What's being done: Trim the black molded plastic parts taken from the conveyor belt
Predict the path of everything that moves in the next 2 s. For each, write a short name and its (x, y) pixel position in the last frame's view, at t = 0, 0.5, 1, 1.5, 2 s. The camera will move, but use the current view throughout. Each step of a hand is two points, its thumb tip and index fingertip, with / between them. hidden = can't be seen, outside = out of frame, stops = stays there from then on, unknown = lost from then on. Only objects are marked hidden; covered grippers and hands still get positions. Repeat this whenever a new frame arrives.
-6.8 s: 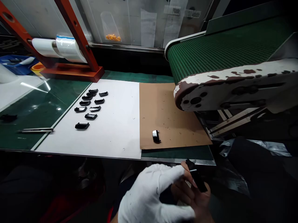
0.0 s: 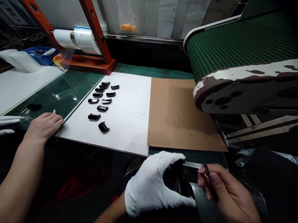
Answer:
cream-handled trimming knife: (209, 180) (199, 180) (192, 176) (191, 176) (187, 174)
black molded plastic part: (176, 178) (177, 182) (179, 185) (179, 184) (177, 180)
left hand: (197, 210)/(185, 159) (201, 221)/(187, 161) outside/(193, 166) (204, 211)/(188, 165) (201, 201)/(183, 162)
right hand: (208, 172)/(195, 170) outside/(192, 188) outside/(187, 186) (189, 219)/(185, 180) (184, 209)/(185, 182)

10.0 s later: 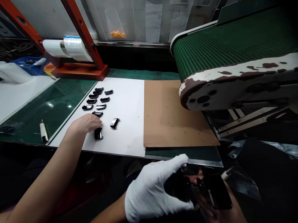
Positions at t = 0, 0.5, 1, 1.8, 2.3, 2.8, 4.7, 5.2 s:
cream-handled trimming knife: (223, 177) hidden hidden (195, 199) (216, 188) (211, 176) hidden hidden
black molded plastic part: (177, 186) (168, 184) (177, 187) (168, 205) (154, 152) (155, 133) stops
black molded plastic part: (218, 191) (200, 182) (192, 193) (182, 208) (196, 185) (186, 171) hidden hidden
black plastic sprue runner: (197, 184) (182, 182) (186, 184) (201, 180) (207, 179) (200, 173) hidden hidden
left hand: (195, 210)/(189, 155) (189, 207)/(170, 157) outside/(176, 160) outside/(179, 205) (159, 159)/(162, 140) (165, 156)/(162, 130) unknown
right hand: (206, 183)/(196, 177) (187, 174)/(182, 183) unknown

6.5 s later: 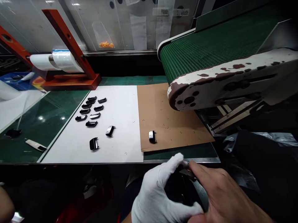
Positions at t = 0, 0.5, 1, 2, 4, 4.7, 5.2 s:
cream-handled trimming knife: (190, 173) (188, 173) (187, 174) (187, 177) hidden hidden (203, 171)
black molded plastic part: (152, 137) (152, 137) (152, 137) (152, 137) (152, 137) (152, 137) (168, 169)
black molded plastic part: (179, 188) (180, 186) (179, 185) (177, 182) hidden (113, 144) (113, 144)
left hand: (203, 213)/(185, 154) (199, 208)/(185, 153) (200, 208)/(184, 156) (198, 203)/(182, 156) unknown
right hand: outside/(183, 176) outside/(184, 180) outside/(186, 183) (192, 222)/(186, 180) unknown

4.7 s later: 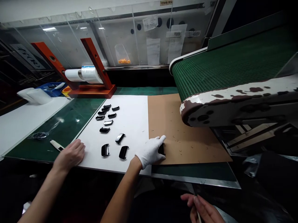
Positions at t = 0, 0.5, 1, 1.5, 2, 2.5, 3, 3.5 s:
cream-handled trimming knife: hidden (221, 197) (220, 195) (221, 195) (220, 188) (209, 197) (204, 195) hidden
black molded plastic part: (162, 149) (180, 188) (185, 198) (190, 201) (186, 196) (187, 197) (188, 201) (188, 202)
left hand: (168, 145)/(166, 139) outside/(180, 157) outside/(196, 168) outside/(198, 166) outside/(197, 166) outside/(191, 165) outside/(198, 170) outside/(194, 172)

